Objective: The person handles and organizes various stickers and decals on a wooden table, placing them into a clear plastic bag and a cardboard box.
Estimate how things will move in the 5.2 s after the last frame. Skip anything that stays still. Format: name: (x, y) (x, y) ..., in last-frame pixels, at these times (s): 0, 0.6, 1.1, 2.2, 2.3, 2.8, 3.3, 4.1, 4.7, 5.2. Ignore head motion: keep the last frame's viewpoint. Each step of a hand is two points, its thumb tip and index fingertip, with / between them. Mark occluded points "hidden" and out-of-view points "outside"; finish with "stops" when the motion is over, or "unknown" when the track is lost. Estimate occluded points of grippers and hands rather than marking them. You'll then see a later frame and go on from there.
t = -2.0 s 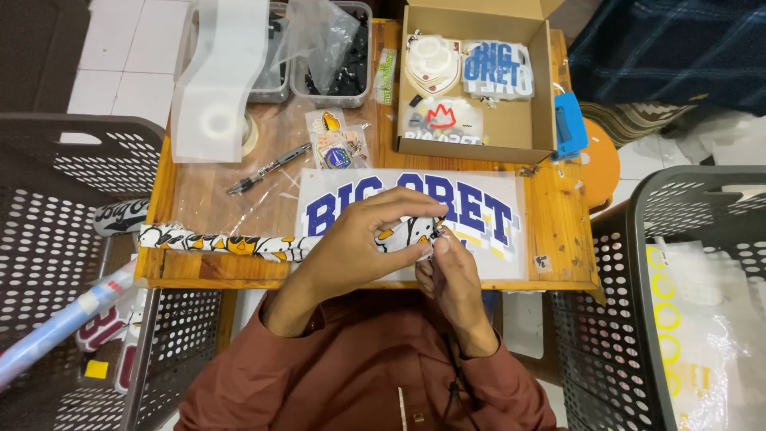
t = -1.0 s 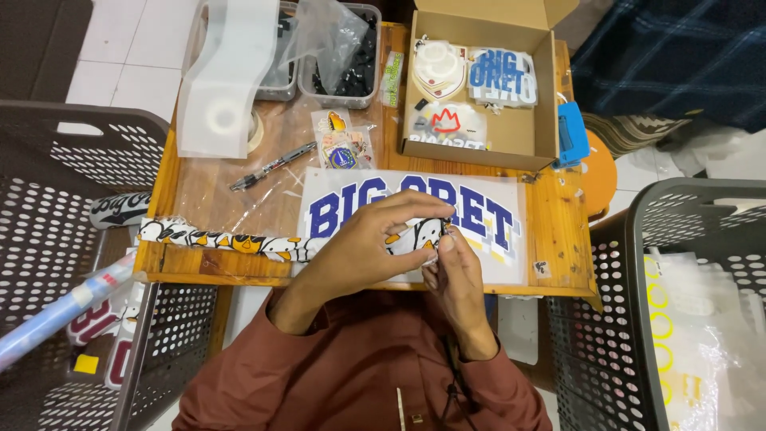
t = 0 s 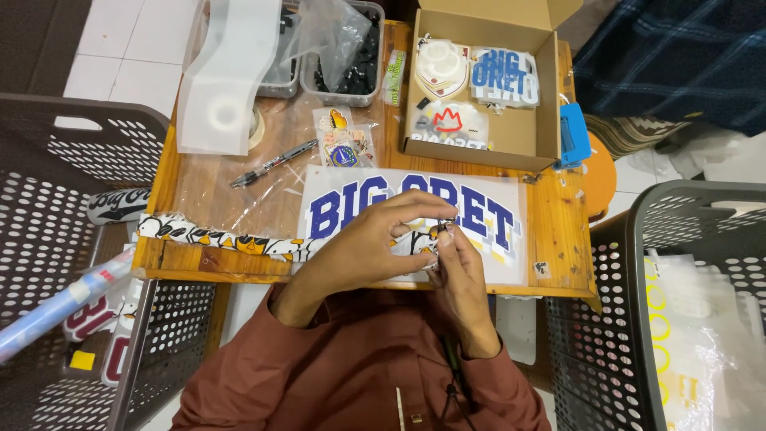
white cartoon-print lanyard strap: (285, 249) (268, 246) (258, 252) (182, 290) (162, 275) stops
pink thread snips: (444, 236) (556, 216) (555, 224) stops
small metal clasp with cord loop: hidden hidden hidden (405, 222) (406, 223) (412, 212) (423, 214) (433, 211) (433, 214) (426, 219)
left hand: (430, 258)/(454, 214) (392, 244)/(407, 195) (394, 254)/(408, 211) (274, 379)/(282, 364) (256, 378)/(268, 362) (339, 396)/(337, 377) (544, 407)/(527, 367) (422, 218)/(424, 205) (424, 225)/(424, 215) (403, 211)/(407, 202)
right hand: (446, 233)/(427, 240) (541, 214)/(564, 210) (426, 241)/(437, 203) (404, 231)/(406, 221) (407, 232)/(407, 222) (415, 223)/(416, 212) (424, 217)/(425, 209) (435, 215)/(434, 209) (445, 213)/(440, 208) (436, 231)/(440, 219)

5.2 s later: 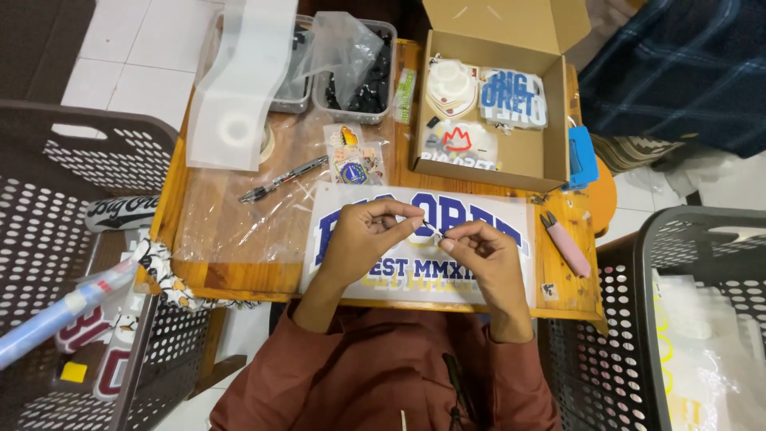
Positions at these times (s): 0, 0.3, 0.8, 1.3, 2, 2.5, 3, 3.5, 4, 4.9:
small metal clasp with cord loop: (436, 235) (429, 242) (425, 238) (438, 246) (419, 252) (404, 256) (375, 233) (361, 193) (356, 195) (333, 183)
translucent sheet with purple BIG ORET lettering: (420, 245) (420, 245) (420, 245) (420, 245) (420, 245) (420, 245) (420, 245) (420, 245) (408, 227) (403, 231)
left hand: (414, 226)/(418, 217) (402, 242)/(406, 234) (391, 238)/(393, 233) (418, 245)/(411, 258) (438, 263)/(411, 275) (400, 255)/(387, 263) (364, 233)/(367, 239) (328, 199)/(304, 177) (322, 191)/(316, 166) (327, 197)/(325, 180)
right hand: (444, 246)/(448, 235) (443, 250)/(442, 240) (447, 244)/(436, 234) (460, 250)/(449, 238) (434, 278)/(425, 256) (410, 264)/(407, 252) (383, 238)/(378, 234) (368, 194)/(365, 192) (361, 200)/(359, 199) (335, 186)/(334, 182)

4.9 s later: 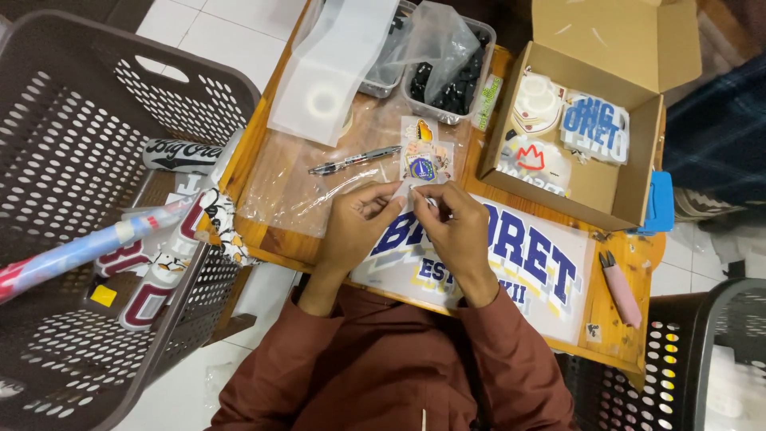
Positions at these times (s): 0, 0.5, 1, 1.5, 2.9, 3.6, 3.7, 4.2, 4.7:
small metal clasp with cord loop: (414, 192) (412, 193) (416, 189) (419, 187) (421, 189) (424, 204) stops
left hand: (403, 203)/(404, 186) (403, 203)/(404, 187) (404, 206)/(407, 188) (393, 191)/(410, 189) (413, 201)/(415, 186) (416, 210)/(425, 200) (416, 212)/(423, 196) (416, 214)/(419, 203) (420, 211)/(422, 204)
right hand: (416, 195)/(415, 191) (412, 198)/(411, 193) (419, 194)/(417, 187) (421, 194)/(420, 188) (422, 193)/(423, 190) (429, 208)/(428, 205) (428, 210)/(427, 208) (423, 215)/(425, 212) (424, 216)/(426, 209)

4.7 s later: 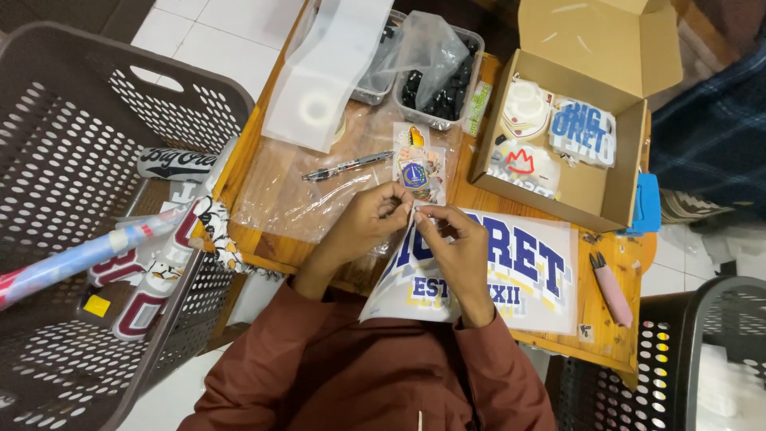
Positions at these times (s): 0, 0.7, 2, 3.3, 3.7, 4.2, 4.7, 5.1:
small metal clasp with cord loop: (416, 211) (420, 211) (412, 212) (410, 194) (425, 190) (430, 187) (427, 191) (423, 192)
left hand: (412, 214)/(413, 207) (410, 227)/(411, 211) (410, 211)/(411, 202) (389, 185)/(392, 185) (395, 186)/(397, 176) (401, 192)/(408, 179) (408, 199)/(403, 178) (409, 192)/(410, 190)
right hand: (415, 219)/(418, 212) (419, 213)/(423, 212) (414, 219)/(415, 212) (442, 198)/(448, 222) (433, 198)/(440, 185) (443, 189)/(440, 181) (439, 190)/(440, 183) (437, 191)/(437, 183)

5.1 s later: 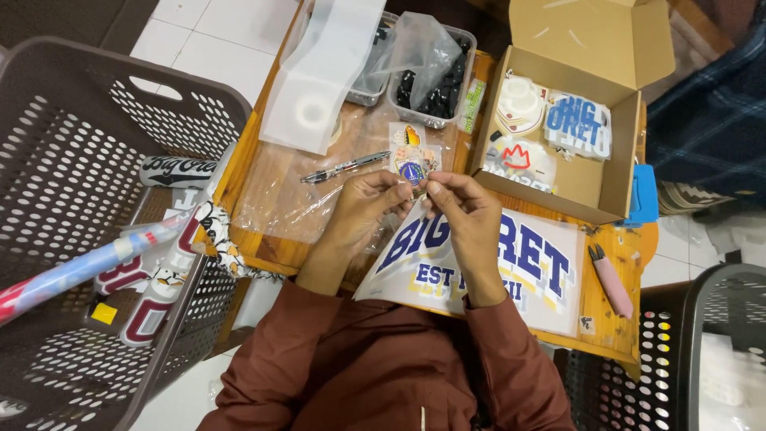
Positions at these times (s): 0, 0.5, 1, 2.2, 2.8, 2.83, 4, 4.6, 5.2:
small metal clasp with cord loop: (421, 187) (416, 189) (416, 191) (429, 191) (440, 181) (440, 180) (436, 190) (443, 176) (445, 182)
translucent sheet with purple BIG ORET lettering: (473, 260) (481, 260) (485, 265) (482, 259) (486, 260) stops
left hand: (407, 187)/(408, 185) (395, 181)/(388, 182) (398, 179)/(388, 181) (415, 176)/(413, 176) (420, 183)/(422, 165) (423, 184)/(423, 162) (428, 178)/(430, 179) (431, 177)/(433, 170) (428, 179)/(424, 156)
right hand: (435, 185)/(435, 177) (426, 194)/(440, 174) (436, 193)/(438, 186) (448, 186)/(459, 183) (443, 188)/(453, 168) (444, 189)/(452, 172) (453, 181)/(456, 170) (444, 188)/(452, 171) (456, 186)/(457, 177)

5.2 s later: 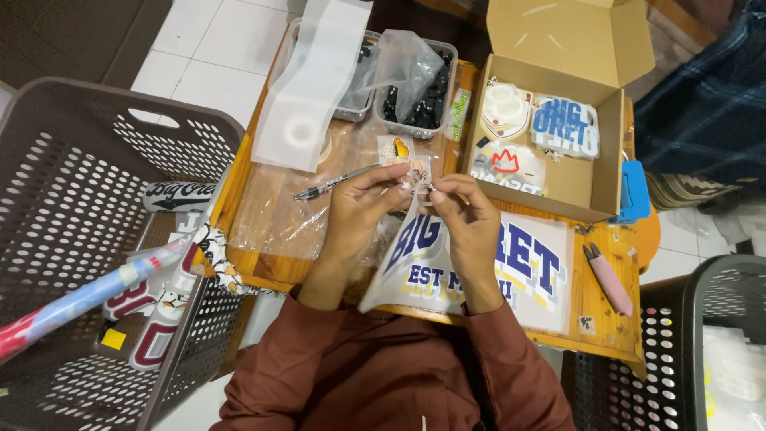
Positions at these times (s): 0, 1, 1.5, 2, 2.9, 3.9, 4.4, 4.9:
small metal clasp with cord loop: (425, 189) (421, 204) (428, 197) (432, 192) (433, 203) (435, 217) (461, 215) (468, 225)
left hand: (407, 187)/(403, 164) (423, 204)/(418, 173) (422, 211)/(427, 184) (417, 200)/(420, 188) (398, 193)/(405, 191) (430, 223)/(438, 212) (456, 239)/(457, 210) (463, 237)/(463, 218)
right hand: (436, 192)/(437, 183) (421, 211)/(423, 202) (430, 203)/(432, 192) (441, 195)/(440, 188) (448, 201)/(445, 197) (440, 223)/(440, 215) (459, 220)/(466, 214) (470, 226)/(481, 222)

